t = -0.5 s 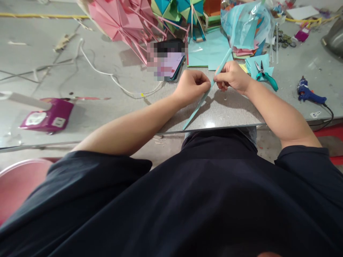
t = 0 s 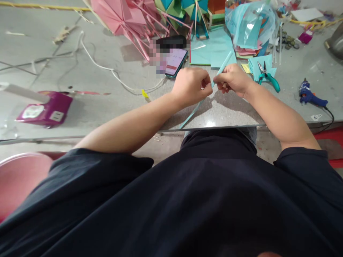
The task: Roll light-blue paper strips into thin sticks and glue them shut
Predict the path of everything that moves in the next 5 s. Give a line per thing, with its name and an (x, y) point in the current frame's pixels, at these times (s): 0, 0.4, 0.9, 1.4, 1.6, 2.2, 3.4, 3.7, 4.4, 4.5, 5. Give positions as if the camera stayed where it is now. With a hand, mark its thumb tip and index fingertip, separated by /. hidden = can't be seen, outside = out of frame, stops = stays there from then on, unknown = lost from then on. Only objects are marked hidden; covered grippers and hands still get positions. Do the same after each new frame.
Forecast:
light-blue paper strip: (208, 89) (208, 89) (210, 88) (209, 88) (207, 89) (215, 90) (211, 86) (210, 86) (211, 85) (210, 84) (206, 81)
left hand: (207, 89)/(205, 87) (207, 77)/(202, 81) (211, 82)/(208, 87) (210, 83)/(208, 87) (209, 82)/(206, 89) (211, 84)/(206, 87) (207, 74)/(203, 81) (209, 79)/(204, 82) (208, 79)/(205, 83) (208, 81)/(203, 83) (203, 75)/(197, 74)
right hand: (210, 82)/(218, 83) (210, 79)/(220, 82) (209, 77)/(218, 80) (209, 75)/(217, 80) (207, 75)/(217, 81) (200, 73)/(214, 82) (199, 86)/(214, 90) (204, 86)/(213, 91) (201, 86)/(214, 91) (199, 87)/(213, 91) (207, 89)/(204, 80)

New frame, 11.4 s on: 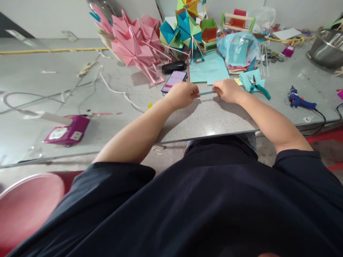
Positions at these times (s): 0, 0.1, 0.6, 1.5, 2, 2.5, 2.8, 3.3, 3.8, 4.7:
left hand: (195, 94)/(198, 95) (196, 94)/(198, 96) (202, 95)/(204, 96) (205, 96)/(204, 96) (199, 93)/(199, 94) (192, 98)/(196, 99) (193, 98)/(196, 99) (191, 100)/(202, 98) (198, 101)/(210, 98) (202, 104)/(197, 104)
right hand: (217, 90)/(213, 94) (217, 90)/(213, 94) (213, 94)/(209, 96) (212, 95)/(210, 97) (216, 91)/(215, 95) (219, 96)/(216, 96) (222, 96)/(219, 95) (227, 95)/(225, 94) (218, 97)/(221, 95) (223, 98)/(228, 97)

